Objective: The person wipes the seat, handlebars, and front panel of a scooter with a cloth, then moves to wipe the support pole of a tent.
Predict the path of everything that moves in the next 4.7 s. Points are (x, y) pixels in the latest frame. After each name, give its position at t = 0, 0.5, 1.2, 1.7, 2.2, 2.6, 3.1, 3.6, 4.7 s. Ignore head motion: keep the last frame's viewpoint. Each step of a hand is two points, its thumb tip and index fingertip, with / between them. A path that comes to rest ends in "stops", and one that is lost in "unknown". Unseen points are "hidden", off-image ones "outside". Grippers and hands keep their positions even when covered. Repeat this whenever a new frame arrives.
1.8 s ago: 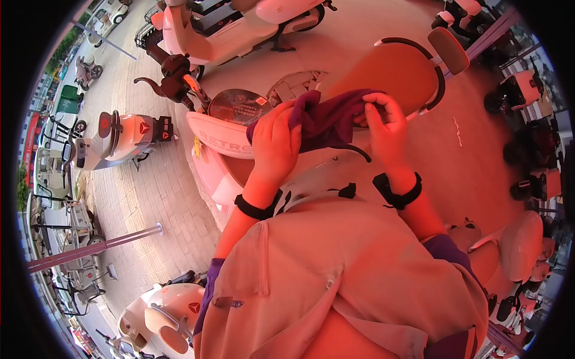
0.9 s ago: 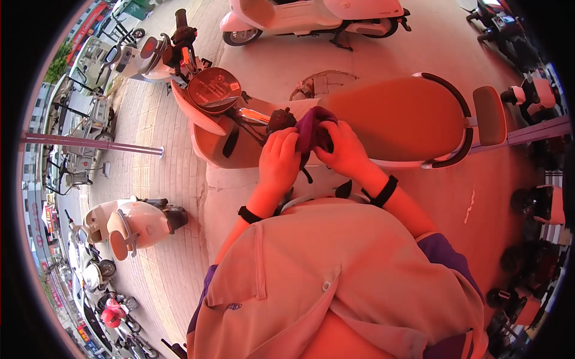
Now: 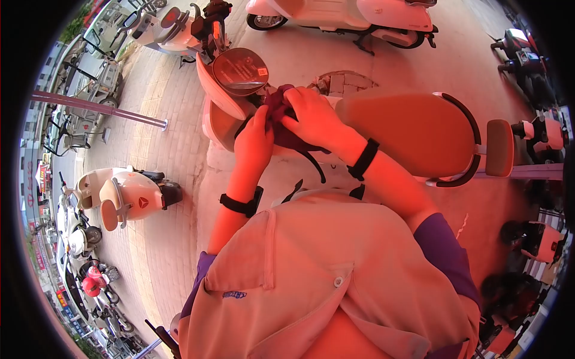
purple cloth: (282, 117) (278, 128) (285, 120) (289, 158) (337, 147) (334, 139) (321, 120) (331, 140) (303, 115)
left hand: (272, 123)/(266, 107) (254, 153)/(253, 143) (274, 157)/(272, 147) (285, 167)/(283, 159) (349, 173)/(343, 170) (334, 160)/(326, 153) (311, 146)/(302, 139) (320, 168)/(315, 162) (312, 142)/(300, 140)
right hand: (291, 116)/(292, 101) (265, 145)/(261, 141) (272, 142)/(261, 132) (295, 160)/(283, 153) (346, 153)/(342, 143) (335, 141)/(331, 123) (334, 113)/(326, 97) (342, 129)/(331, 118) (328, 103)/(317, 93)

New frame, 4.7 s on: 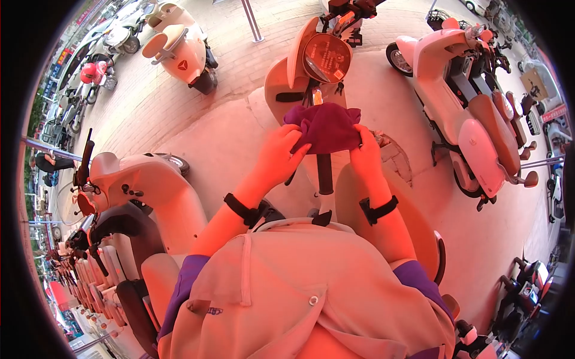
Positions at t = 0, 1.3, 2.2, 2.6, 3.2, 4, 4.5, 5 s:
purple cloth: (325, 127) (288, 160) (300, 170) (314, 171) (327, 169) (322, 173) (319, 166) (315, 167)
left hand: (306, 148)/(301, 138) (268, 144)/(266, 142) (303, 161)/(303, 156) (287, 158)/(283, 160) (317, 163)/(307, 165) (313, 167)/(295, 170) (294, 156)/(281, 161) (284, 155)/(271, 161)
right hand: (352, 142)/(354, 127) (307, 174)/(302, 157) (306, 190)/(306, 185) (352, 175)/(352, 167) (351, 153)/(349, 149) (345, 161)/(347, 160) (349, 145)/(350, 143) (343, 140)/(344, 138)

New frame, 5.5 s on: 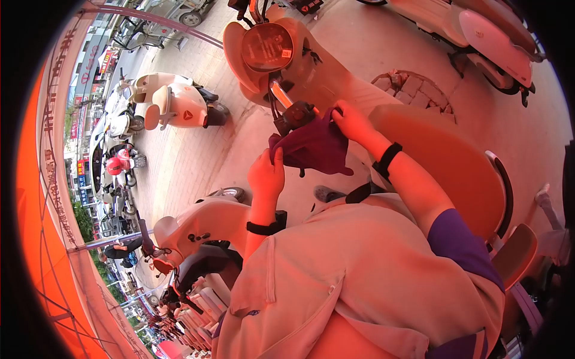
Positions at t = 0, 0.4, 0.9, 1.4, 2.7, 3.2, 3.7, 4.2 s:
purple cloth: (314, 147) (330, 151) (320, 152) (326, 167) (294, 149) (304, 153) (334, 155) (342, 177)
left hand: (280, 149)/(274, 159) (320, 160)/(311, 164) (294, 166)/(289, 175) (309, 190)/(303, 196) (267, 147)/(275, 150) (293, 167)/(289, 170) (334, 168)/(326, 168) (333, 196)/(331, 193)
right hand: (333, 111)/(335, 111) (341, 140)/(346, 139) (345, 137)/(344, 133) (328, 146)/(327, 145) (323, 131)/(316, 123) (322, 132)/(322, 121) (345, 136)/(339, 133) (343, 148)/(347, 149)

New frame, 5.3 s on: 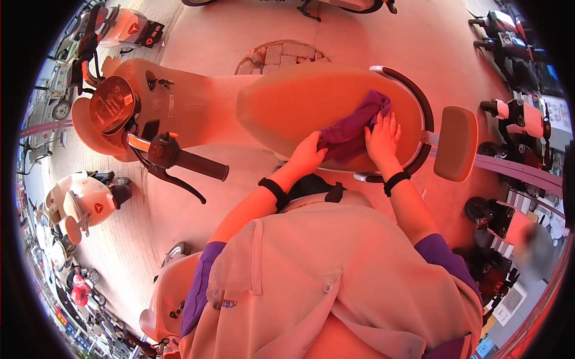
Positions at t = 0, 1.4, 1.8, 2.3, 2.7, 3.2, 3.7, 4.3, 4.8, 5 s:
purple cloth: (353, 128) (354, 81) (285, 80) (333, 74) (274, 75) (370, 90) (399, 142) (399, 145) (374, 143) (321, 129)
left hand: (324, 149)/(320, 136) (346, 96)/(336, 74) (279, 88)/(264, 86) (330, 83)/(315, 64) (274, 95)/(264, 91) (357, 119)/(360, 98) (376, 150)/(387, 139) (380, 162)/(385, 144) (353, 148)/(359, 132) (307, 139)/(301, 121)
right hand: (366, 129)/(379, 112) (354, 85)/(368, 68) (281, 78)/(284, 74) (343, 68)/(352, 62) (271, 81)/(271, 79) (378, 112)/(378, 104) (399, 157)/(407, 147) (400, 157)/(405, 152) (377, 154)/(383, 144) (333, 141)/(333, 127)

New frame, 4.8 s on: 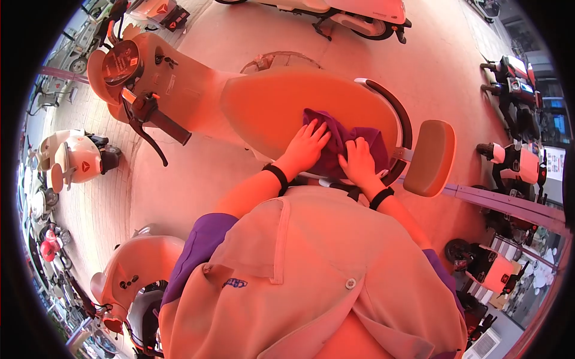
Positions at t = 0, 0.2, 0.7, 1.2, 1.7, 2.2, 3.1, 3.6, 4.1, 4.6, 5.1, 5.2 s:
purple cloth: (340, 145) (289, 123) (308, 131) (415, 169) (418, 174) (419, 171) (417, 160) (417, 165) (453, 157) (453, 163) (445, 184) (446, 183)
left hand: (317, 147)/(325, 132) (274, 130)/(271, 113) (284, 150)/(281, 137) (413, 155)/(419, 147) (415, 179)/(418, 168) (421, 176)/(424, 165) (414, 178)/(423, 166) (409, 182)/(418, 168) (448, 146)/(452, 121) (447, 159)/(460, 146) (436, 196)/(453, 183) (435, 198)/(451, 185)
right hand: (341, 157)/(348, 146) (298, 136)/(299, 122) (303, 152)/(300, 140) (416, 183)/(430, 178) (413, 200)/(423, 183) (415, 192)/(425, 173) (410, 185)/(418, 165) (413, 190)/(421, 171) (457, 173)/(468, 160) (451, 182)/(461, 173) (428, 203)/(435, 200) (430, 200)/(440, 196)

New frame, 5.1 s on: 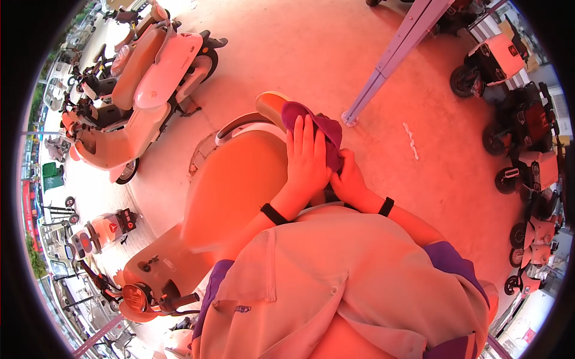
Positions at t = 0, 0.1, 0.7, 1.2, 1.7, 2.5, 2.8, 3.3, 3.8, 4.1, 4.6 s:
purple cloth: (319, 133) (319, 131) (289, 125) (279, 123) (301, 145) (304, 119) (304, 124) (299, 140) (238, 191) (236, 202) (201, 231)
left hand: (326, 153)/(319, 126) (328, 155)/(321, 129) (301, 145)/(282, 122) (294, 137)/(289, 123) (315, 159)/(313, 144) (330, 138)/(313, 111) (307, 150)/(300, 134) (293, 185)/(286, 174) (239, 207)/(229, 199) (254, 228)/(243, 217) (221, 247)/(210, 238)
right hand: (329, 166)/(333, 153) (326, 163)/(331, 145) (313, 143)/(298, 123) (298, 133)/(284, 117) (312, 160)/(302, 146) (324, 135)/(315, 115) (319, 134)/(301, 122) (300, 169)/(287, 165) (249, 194)/(228, 189) (254, 210)/(235, 201) (210, 235)/(204, 230)

